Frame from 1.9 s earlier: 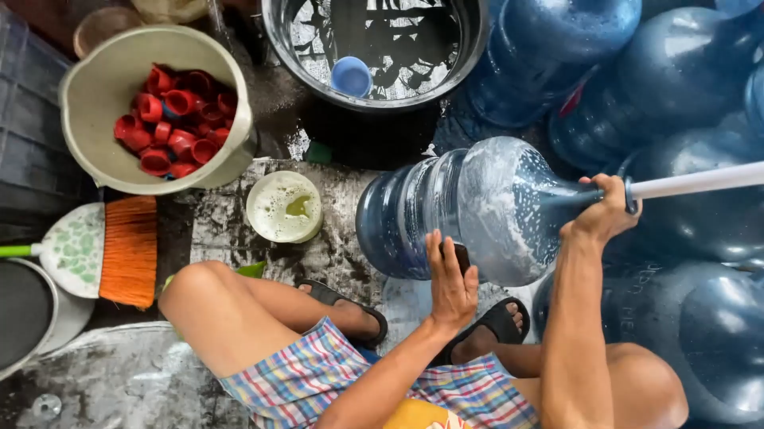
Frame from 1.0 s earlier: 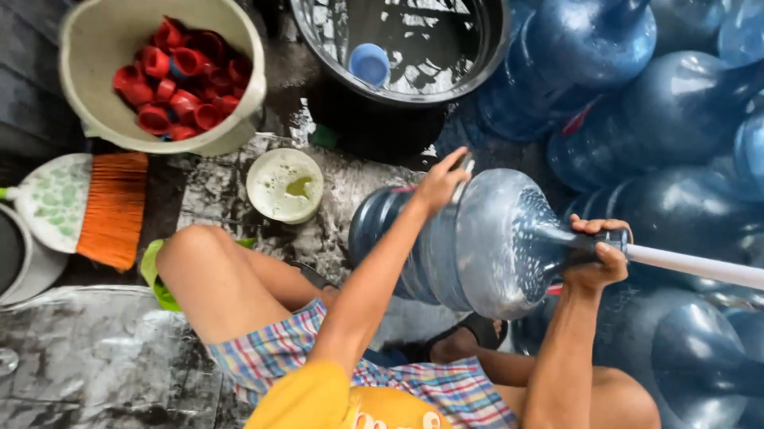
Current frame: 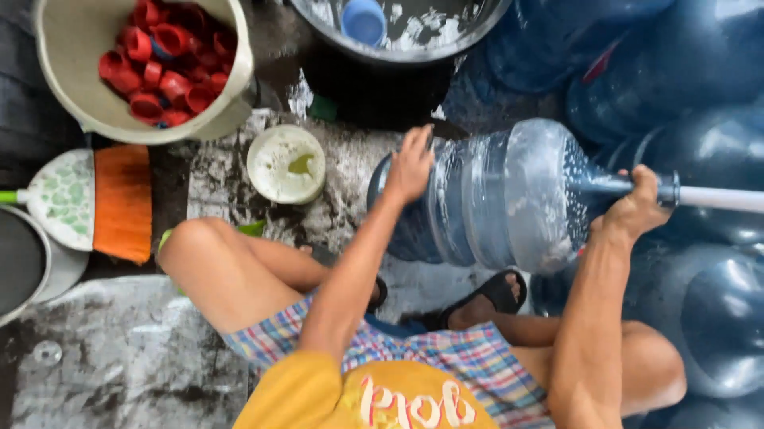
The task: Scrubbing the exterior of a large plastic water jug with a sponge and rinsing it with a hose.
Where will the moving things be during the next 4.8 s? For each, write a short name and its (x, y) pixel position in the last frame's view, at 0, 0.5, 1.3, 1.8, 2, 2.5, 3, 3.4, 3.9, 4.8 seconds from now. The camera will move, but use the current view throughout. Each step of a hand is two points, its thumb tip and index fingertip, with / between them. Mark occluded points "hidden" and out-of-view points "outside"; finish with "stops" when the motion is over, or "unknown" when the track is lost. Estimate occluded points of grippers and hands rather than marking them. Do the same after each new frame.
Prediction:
large blue water jug with a white rod in its neck: (492, 198) (494, 196) (477, 215) (455, 184) (443, 171) (437, 172) (439, 166) (439, 164) (440, 163) (439, 175)
small dark scrub brush: (427, 143) (424, 141) (395, 215) (384, 210) (381, 204) (388, 210) (479, 214) (484, 227) (504, 195) (488, 211)
left hand: (431, 157)/(429, 127) (429, 154)/(424, 127) (403, 224)/(390, 197) (392, 215)/(375, 191) (393, 208)/(370, 188) (398, 212)/(375, 186) (497, 233)/(484, 195) (449, 217)/(452, 187) (430, 211)/(437, 185) (404, 216)/(405, 190)
right hand: (648, 172)/(651, 174) (649, 172)/(661, 176) (606, 154)/(628, 152) (494, 108)/(513, 90) (488, 120)/(515, 92) (482, 218)/(498, 199) (493, 230)/(489, 206) (465, 227)/(501, 216) (502, 204)/(514, 193) (481, 221)/(496, 206)

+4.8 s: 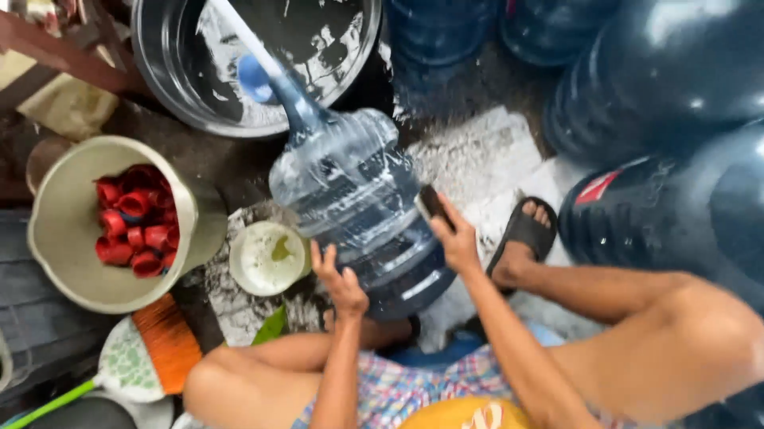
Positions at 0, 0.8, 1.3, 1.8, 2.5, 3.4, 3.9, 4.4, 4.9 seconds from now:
large blue water jug with a white rod in its neck: (362, 209) (355, 206) (369, 212) (348, 207) (346, 201) (360, 193) (352, 198) (356, 193) (362, 200)
small dark scrub brush: (432, 206) (396, 173) (413, 158) (391, 190) (423, 238) (471, 235) (458, 249) (458, 257) (463, 244)
left hand: (348, 269)/(336, 246) (372, 257)/(344, 238) (364, 261)/(336, 242) (376, 253)/(343, 236) (366, 247)/(337, 229) (359, 248)/(331, 230) (357, 250)/(327, 232) (355, 248)/(324, 231) (353, 254)/(323, 236)
right hand: (430, 221)/(439, 196) (388, 198)/(399, 165) (417, 166)/(422, 145) (390, 207)/(394, 182) (419, 249)/(431, 219) (468, 248)/(478, 234) (454, 260)/(468, 243) (453, 268)/(470, 253) (460, 249)/(473, 235)

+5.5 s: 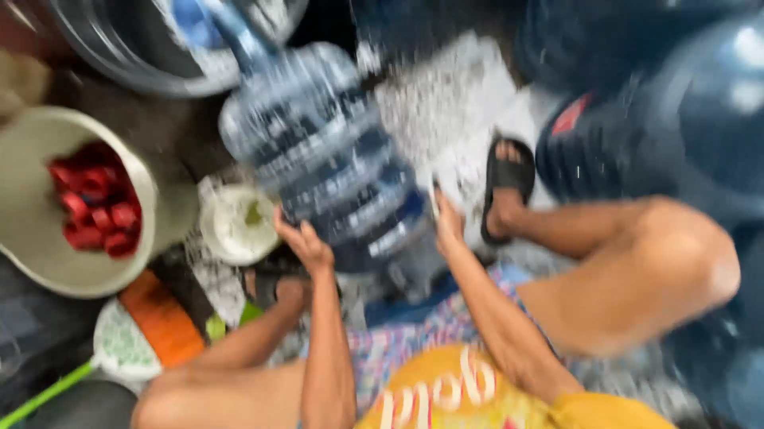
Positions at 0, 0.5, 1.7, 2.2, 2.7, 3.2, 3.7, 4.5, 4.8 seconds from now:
large blue water jug with a white rod in its neck: (322, 157) (329, 157) (348, 130) (348, 139) (349, 158) (338, 146) stops
small dark scrub brush: (434, 197) (441, 201) (477, 152) (466, 179) (454, 118) (442, 115) (428, 126) (446, 116) (431, 106)
left hand: (304, 222)/(280, 207) (304, 215)/(281, 201) (370, 192)/(325, 183) (328, 90)/(265, 50) (301, 135)/(255, 114) (326, 141)/(319, 117) (324, 146)/(317, 120) (325, 165)/(317, 138) (323, 168)/(314, 139)
right hand: (440, 194)/(445, 197) (443, 197)/(446, 198) (475, 154)/(490, 141) (461, 190)/(477, 172) (449, 122)/(468, 105) (434, 124)/(451, 100) (423, 139)/(430, 113) (436, 125)/(455, 104) (426, 120)/(433, 94)

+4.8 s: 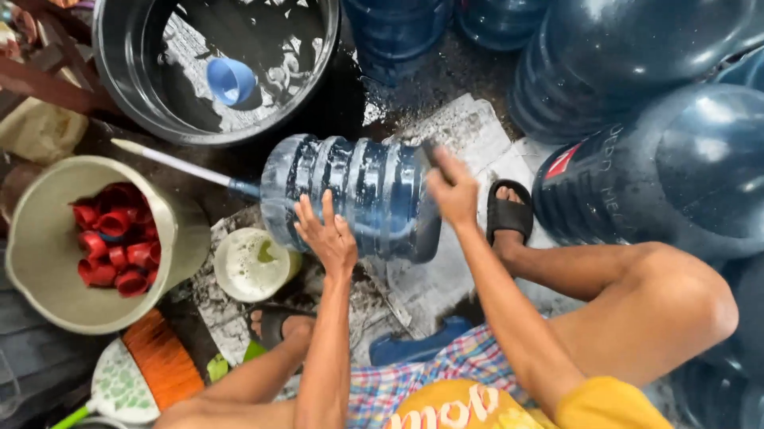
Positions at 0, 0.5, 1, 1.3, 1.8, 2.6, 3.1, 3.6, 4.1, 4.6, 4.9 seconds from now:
large blue water jug with a white rod in its neck: (351, 198) (357, 199) (355, 195) (352, 200) (351, 202) (350, 189) (353, 188) (352, 187) (351, 186) (349, 184) (353, 178)
small dark scrub brush: (434, 161) (440, 140) (451, 210) (450, 203) (451, 196) (411, 226) (424, 222) (444, 166) (455, 208) (453, 194) (460, 196)
left hand: (337, 215)/(329, 190) (341, 219)/(332, 194) (336, 215)/(328, 190) (333, 215)/(324, 190) (336, 212)/(328, 188) (353, 193)/(330, 174) (365, 185)/(336, 165) (366, 183)/(335, 162) (361, 185)/(330, 166) (362, 184)/(330, 164) (266, 199)/(247, 198)
right hand: (430, 173)/(437, 151) (441, 152)/(446, 138) (446, 217)/(458, 198) (445, 212)/(458, 196) (446, 206)/(458, 191) (405, 245)/(411, 225) (412, 233)/(428, 211) (432, 179)/(447, 157) (441, 215)/(467, 198) (449, 197)/(462, 183) (455, 198)/(466, 186)

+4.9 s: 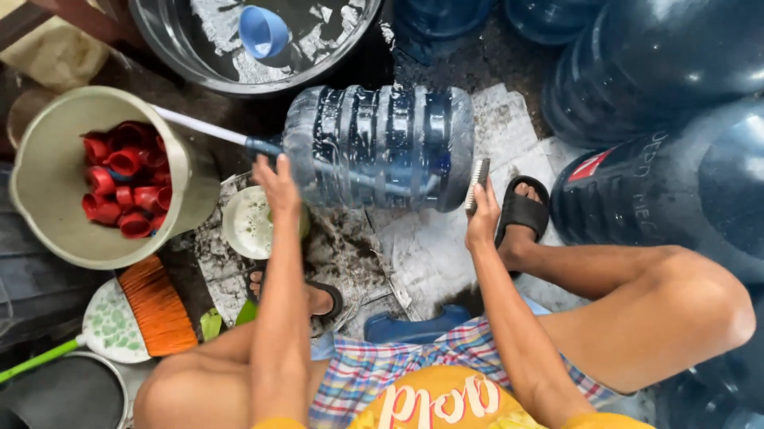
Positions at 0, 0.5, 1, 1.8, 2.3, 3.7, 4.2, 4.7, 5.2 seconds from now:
large blue water jug with a white rod in its neck: (377, 147) (375, 153) (373, 159) (373, 162) (373, 162) (371, 165) (368, 165) (368, 164) (369, 153)
small dark scrub brush: (479, 182) (477, 176) (473, 176) (470, 189) (453, 195) (431, 213) (443, 168) (452, 151) (452, 138)
left hand: (285, 158)/(264, 155) (274, 147)/(288, 158) (276, 143)/(289, 145) (293, 229)/(275, 222) (420, 180)/(437, 175) (417, 155)/(420, 136) (416, 171)/(412, 143) (418, 170)/(417, 143) (415, 159)/(415, 133)
right hand: (475, 183)/(486, 173) (480, 177)/(484, 164) (480, 176)/(478, 168) (468, 195)/(482, 177) (437, 209)/(470, 182) (429, 228)/(426, 208) (444, 192)/(442, 167) (443, 162)/(448, 137) (446, 151)/(450, 133)

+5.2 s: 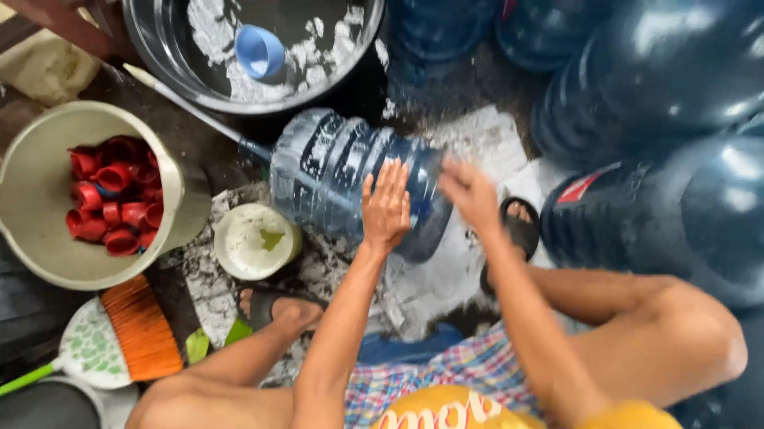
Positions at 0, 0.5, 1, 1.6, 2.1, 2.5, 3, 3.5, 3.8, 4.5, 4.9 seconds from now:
small dark scrub brush: (444, 170) (446, 186) (452, 193) (462, 187) (453, 233) (461, 180) (467, 163) (447, 153) (446, 170) (455, 179) (451, 203)
right hand: (438, 183)/(442, 166) (436, 197)/(442, 177) (441, 206)/(457, 183) (454, 192)/(475, 168) (441, 240)/(467, 216) (450, 190)/(464, 167) (457, 173)/(466, 152) (443, 166)/(449, 146) (439, 183)/(444, 160) (445, 187)/(464, 161) (440, 213)/(456, 186)

